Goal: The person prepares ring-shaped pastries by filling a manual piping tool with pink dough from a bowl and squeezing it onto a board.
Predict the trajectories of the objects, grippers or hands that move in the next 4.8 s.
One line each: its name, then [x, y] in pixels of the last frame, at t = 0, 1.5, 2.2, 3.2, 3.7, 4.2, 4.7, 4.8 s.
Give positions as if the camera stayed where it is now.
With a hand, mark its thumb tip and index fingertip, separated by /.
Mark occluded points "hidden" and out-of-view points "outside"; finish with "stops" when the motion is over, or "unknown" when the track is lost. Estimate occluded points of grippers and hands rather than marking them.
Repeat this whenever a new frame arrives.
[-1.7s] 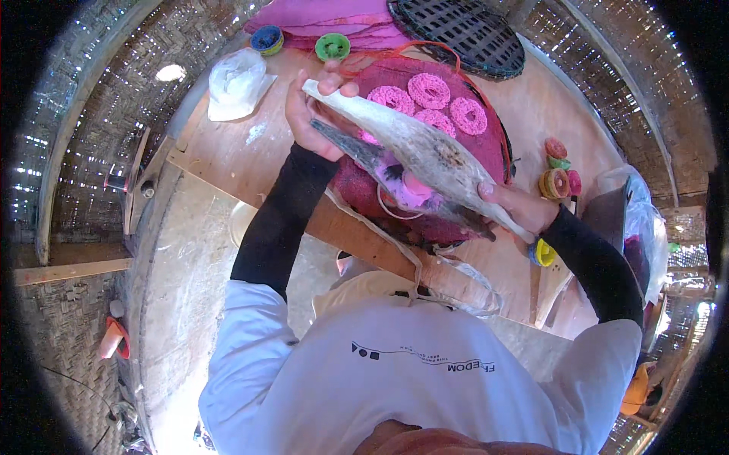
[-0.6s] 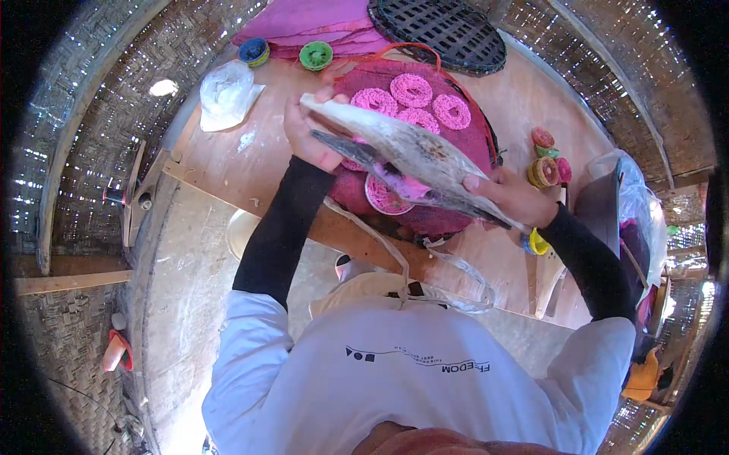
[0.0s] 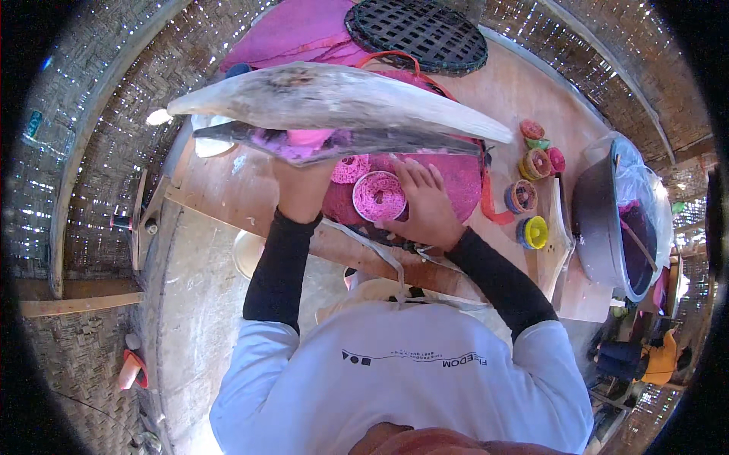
light wooden press handle with white plunger: [325, 98] [431, 140] [439, 138] [446, 99] [344, 108] [333, 112] [355, 144] [374, 141]
dark wooden press handle with dough barrel: [308, 144] [419, 162] [432, 161] [429, 128] [316, 140] [307, 144] [333, 182] [404, 172]
white ring mold: [379, 197] [422, 174] [422, 174] [422, 174] [422, 173] [455, 152] [463, 153] [463, 153]
left hand: [343, 147]/[325, 124] [323, 62]/[337, 83] [348, 77]/[348, 96] [435, 154]/[437, 100] [356, 136]/[329, 110] [347, 136]/[321, 115] [378, 155]/[361, 127] [397, 158]/[392, 127]
right hand: [385, 216]/[397, 160] [475, 162]/[468, 194] [483, 160]/[499, 192] [492, 153]/[488, 180] [416, 196]/[437, 152] [442, 175]/[473, 133] [497, 153]/[490, 112] [520, 130]/[507, 101]

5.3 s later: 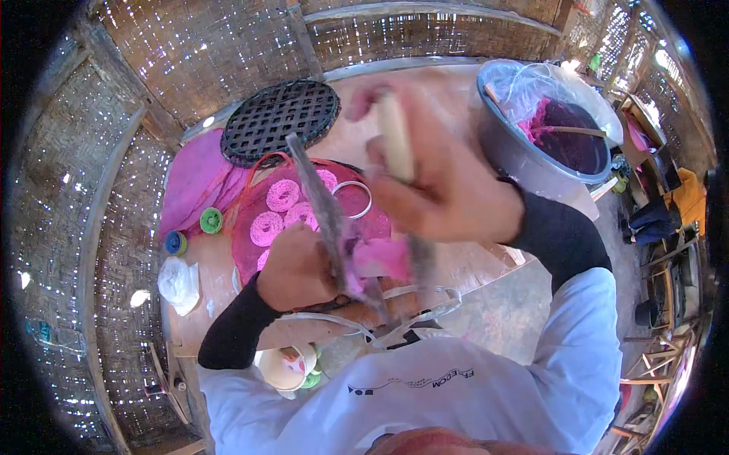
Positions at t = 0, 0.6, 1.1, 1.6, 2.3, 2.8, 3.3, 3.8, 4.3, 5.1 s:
light wooden press handle with white plunger: [401, 216] [412, 116] [456, 100] [464, 105] [453, 108] [453, 110] [444, 111] [417, 111] [462, 78] [412, 74]
dark wooden press handle with dough barrel: [342, 253] [344, 230] [481, 188] [489, 174] [477, 169] [477, 176] [463, 179] [426, 183] [474, 132] [446, 97]
wooden spatula with pink dough: [572, 131] [572, 131] [560, 123] [552, 108] [554, 111] [556, 115] [556, 113] [549, 113] [576, 116] [551, 138]
left hand: [355, 277]/[358, 248] [377, 167]/[341, 146] [475, 128]/[444, 120] [481, 126]/[456, 118] [469, 126]/[444, 118] [467, 129]/[444, 120] [451, 125]/[432, 117] [412, 124]/[402, 117] [467, 95]/[465, 96] [459, 107]/[454, 72]
right hand: [381, 161]/[364, 106] [488, 148]/[472, 134] [544, 128]/[547, 129] [541, 117]/[542, 116] [549, 121]/[550, 119] [550, 124]/[549, 122] [547, 121]/[548, 121] [541, 122]/[542, 120] [568, 120]/[562, 118] [573, 159]/[567, 139]

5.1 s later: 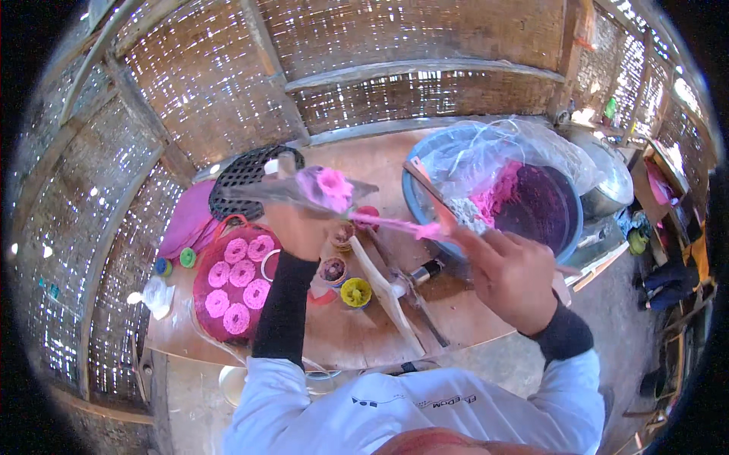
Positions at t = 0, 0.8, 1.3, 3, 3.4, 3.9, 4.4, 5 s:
light wooden press handle with white plunger: [279, 173] [297, 196] [345, 297] [372, 228] [350, 235] [307, 243] [330, 222] [253, 251]
dark wooden press handle with dough barrel: [319, 190] [213, 209] [251, 263] [343, 240] [326, 253] [290, 264] [310, 240] [246, 275]
wooden spatula with pink dough: [439, 231] [548, 222] [535, 222] stops
round woven tray with red mesh liner: [239, 282] [239, 282] [239, 282] [246, 286] [251, 292] [242, 294] [249, 290] [251, 294]
left hand: [344, 196]/[323, 165] [247, 204]/[235, 195] [271, 274]/[267, 235] [303, 319]/[293, 308] [285, 349]/[284, 343] [281, 342]/[271, 331] [307, 329]/[302, 326] [159, 237]/[185, 203]
right hand: [473, 258]/[461, 232] [546, 215]/[549, 214] [387, 280]/[336, 319] [375, 291]/[359, 286] [367, 297]/[356, 294] [335, 300]/[335, 286] [349, 284]/[345, 282] [316, 276]/[316, 276]

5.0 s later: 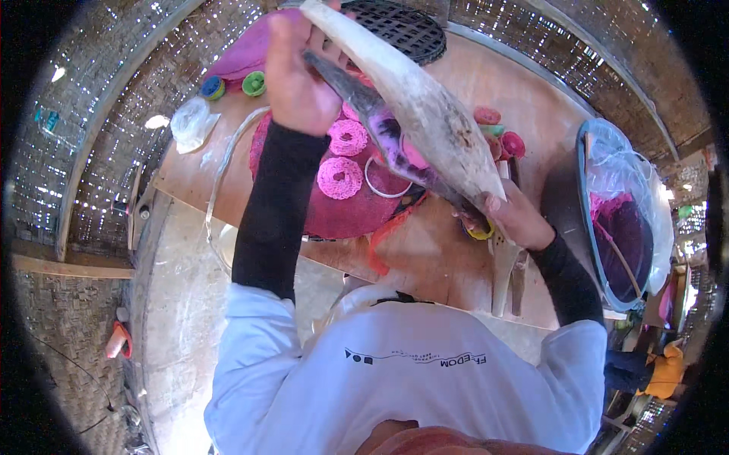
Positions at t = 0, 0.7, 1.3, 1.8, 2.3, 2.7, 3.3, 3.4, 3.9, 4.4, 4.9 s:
light wooden press handle with white plunger: [427, 119] [387, 135] [401, 132] [387, 146] [371, 101] [246, 138] [204, 173] [205, 174] [222, 166] [343, 218] [562, 243]
dark wooden press handle with dough barrel: [396, 144] [377, 162] [392, 157] [381, 169] [328, 120] [234, 173] [200, 203] [202, 205] [219, 197] [294, 181] [382, 190]
white ring mold: [388, 175] [388, 175] [388, 175] [388, 175] [388, 175] [389, 174] [343, 223] [337, 225] [316, 214] [316, 217] [317, 221]
left hand: [268, 30]/[325, 4] [290, 85]/[297, 103] [309, 91]/[310, 113] [297, 108]/[301, 123] [374, 142]/[350, 91] [262, 161]/[243, 148] [221, 186]/[209, 182] [223, 187]/[212, 182] [237, 187]/[222, 178] [356, 205]/[359, 163] [377, 222]/[399, 191]
right hand: [488, 196]/[463, 185] [437, 156]/[438, 189] [448, 151]/[470, 174] [435, 162]/[462, 186] [434, 140]/[408, 157] [383, 196]/[411, 143] [347, 247]/[354, 182] [336, 251]/[345, 190] [317, 236]/[319, 191] [398, 39]/[401, 34] [605, 170]/[619, 136]

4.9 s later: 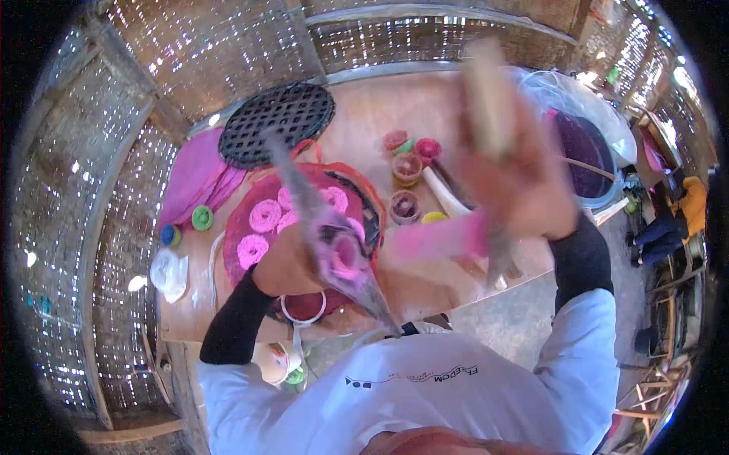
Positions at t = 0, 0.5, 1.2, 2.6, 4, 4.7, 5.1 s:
light wooden press handle with white plunger: [484, 210] [448, 45] [349, 109] [418, 117] [413, 69] [475, 179] [453, 239]
dark wooden press handle with dough barrel: [339, 253] [315, 71] [337, 224] [422, 206] [450, 109] [379, 180] [310, 191]
wooden spatula with pink dough: [587, 167] [587, 167] [585, 118] [586, 131] [513, 158] [586, 164] [586, 164]
left hand: [350, 279]/[353, 246] [353, 68]/[334, 56] [345, 161]/[318, 152] [413, 153]/[390, 129] [464, 110]/[439, 88] [412, 159]/[391, 132] [350, 182]/[340, 141]
right hand: [482, 129]/[480, 91] [532, 90]/[514, 74] [571, 125]/[574, 125] [580, 142]/[581, 138] [541, 198]/[542, 174] [558, 163]/[545, 151] [489, 201]/[445, 233]

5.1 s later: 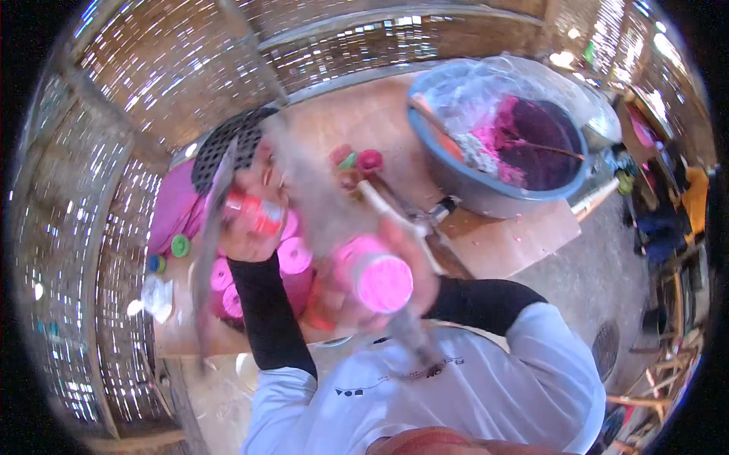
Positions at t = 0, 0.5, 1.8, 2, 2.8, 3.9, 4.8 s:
light wooden press handle with white plunger: [355, 256] [295, 245] [228, 293] [228, 293] [230, 295] [189, 278] [199, 276]
dark wooden press handle with dough barrel: [219, 227] [249, 283] [241, 314] [242, 315] [240, 316] [196, 304] [203, 304]
white ring mold: [263, 317] [263, 317] [263, 317] [263, 317] [263, 317] [261, 317] [289, 298]
left hand: [250, 215]/[241, 181] [286, 293]/[261, 272] [162, 317]/[174, 316] [166, 316]/[177, 316] [169, 313]/[180, 322] [214, 298]/[203, 288] [220, 301]/[220, 301]
right hand: [396, 213]/[343, 252] [298, 277]/[293, 192] [275, 278]/[302, 277] [265, 277]/[295, 282] [264, 292]/[302, 281] [286, 331]/[244, 298] [320, 306]/[276, 280]

